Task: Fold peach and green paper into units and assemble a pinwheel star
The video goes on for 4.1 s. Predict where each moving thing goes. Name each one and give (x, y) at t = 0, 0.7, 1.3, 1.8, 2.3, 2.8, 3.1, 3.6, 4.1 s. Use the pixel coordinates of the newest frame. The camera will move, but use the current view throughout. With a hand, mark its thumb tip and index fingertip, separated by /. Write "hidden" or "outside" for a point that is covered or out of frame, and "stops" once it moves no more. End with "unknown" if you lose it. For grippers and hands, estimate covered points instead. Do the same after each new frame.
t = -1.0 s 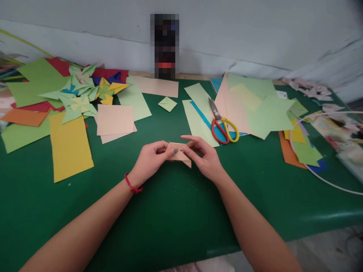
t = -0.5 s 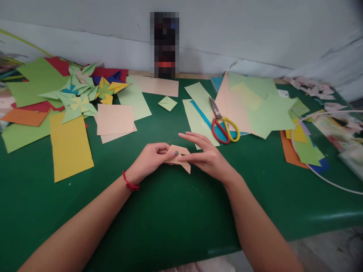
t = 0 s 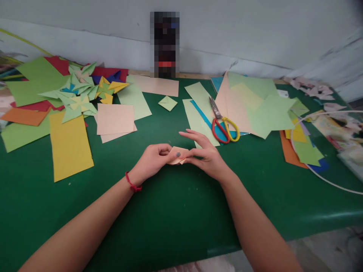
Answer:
folded peach paper unit: (179, 156) (179, 151) (176, 148) (177, 146) (178, 144) (178, 143) (178, 142) (182, 139) (186, 139)
left hand: (180, 152)/(174, 161) (181, 151)/(177, 155) (175, 144)/(177, 149) (176, 143)/(180, 147) (179, 147)/(178, 149) (179, 148)/(179, 147) (179, 148)/(179, 145) (178, 148)/(180, 147) (179, 151)/(178, 145)
right hand: (185, 158)/(181, 158) (184, 153)/(184, 155) (181, 148)/(182, 146) (182, 144)/(181, 145) (181, 145)/(185, 141) (179, 148)/(179, 146) (182, 146)/(181, 147) (185, 143)/(184, 145) (190, 142)/(188, 142)

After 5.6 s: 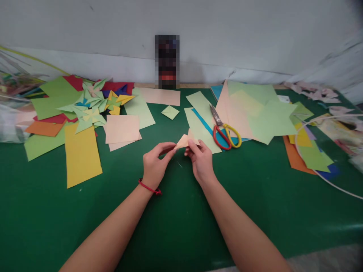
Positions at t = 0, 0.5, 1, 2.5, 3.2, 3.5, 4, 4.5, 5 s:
left hand: (176, 150)/(176, 146) (173, 148)/(170, 145) (177, 150)/(176, 140) (179, 149)/(178, 155) (179, 149)/(178, 158) (177, 148)/(177, 157) (179, 149)/(178, 159) (182, 152)/(179, 162) (177, 149)/(182, 157)
right hand: (190, 141)/(190, 144) (189, 141)/(190, 146) (188, 142)/(189, 145) (184, 144)/(185, 150) (184, 145)/(186, 152) (180, 146)/(183, 149) (180, 147)/(183, 151) (183, 147)/(186, 151) (185, 146)/(188, 150)

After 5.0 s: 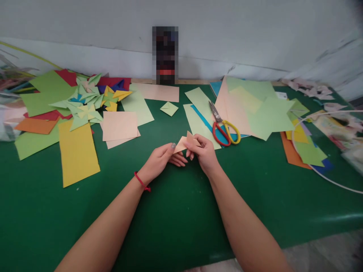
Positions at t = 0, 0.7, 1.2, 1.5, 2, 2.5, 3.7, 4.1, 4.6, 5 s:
folded peach paper unit: (186, 142) (180, 146) (180, 145) (181, 144) (195, 127) (193, 125) (172, 146) (173, 148) (176, 153) (174, 156)
folded light green paper unit: (169, 108) (169, 108) (169, 108) (169, 108) (172, 108) (172, 122) (167, 152) (167, 153) (168, 156) (168, 157)
left hand: (178, 145)/(182, 154) (182, 151)/(181, 158) (180, 152)/(180, 157) (181, 151)/(179, 158) (173, 105)/(162, 102) (169, 126)/(167, 128) (165, 146)/(169, 151) (170, 151)/(169, 154) (171, 152)/(169, 159) (170, 153)/(167, 159)
right hand: (185, 143)/(188, 147) (182, 143)/(185, 153) (179, 146)/(183, 152) (181, 144)/(185, 149) (197, 129)/(200, 132) (195, 132)/(194, 134) (177, 152)/(178, 158) (180, 148)/(175, 155) (177, 150)/(177, 159) (175, 152)/(175, 161)

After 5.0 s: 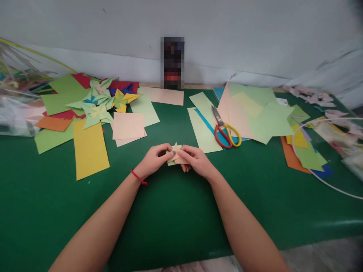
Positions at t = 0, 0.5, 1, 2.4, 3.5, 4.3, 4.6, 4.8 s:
folded peach paper unit: (178, 155) (178, 151) (191, 138) (185, 144) (186, 141) (183, 149) (179, 152) (180, 153)
folded light green paper unit: (172, 156) (171, 155) (172, 144) (171, 144) (173, 138) (167, 144) (169, 148) (169, 148)
left hand: (174, 152)/(171, 157) (174, 151)/(170, 157) (175, 151)/(171, 141) (175, 150)/(173, 141) (160, 136)/(162, 128) (169, 144)/(168, 135) (172, 145)/(173, 138) (173, 145)/(174, 139)
right hand: (179, 151)/(179, 159) (180, 151)/(181, 156) (193, 139)/(189, 138) (188, 143)/(181, 148) (187, 145)/(180, 137) (189, 146)/(183, 139) (184, 149)/(183, 150) (184, 148)/(184, 149)

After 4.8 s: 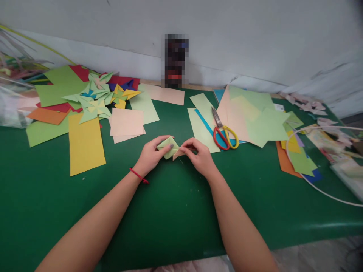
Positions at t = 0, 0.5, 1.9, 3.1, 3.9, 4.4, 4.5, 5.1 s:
left hand: (172, 145)/(173, 139) (172, 145)/(172, 140) (171, 144)/(175, 141) (171, 145)/(174, 137) (175, 153)/(177, 149) stops
right hand: (183, 148)/(183, 149) (178, 160)/(176, 155) (179, 148)/(182, 150) (177, 148)/(180, 147) (180, 146)/(178, 143) (179, 147)/(185, 147) (178, 148)/(184, 148) (182, 147)/(183, 147)

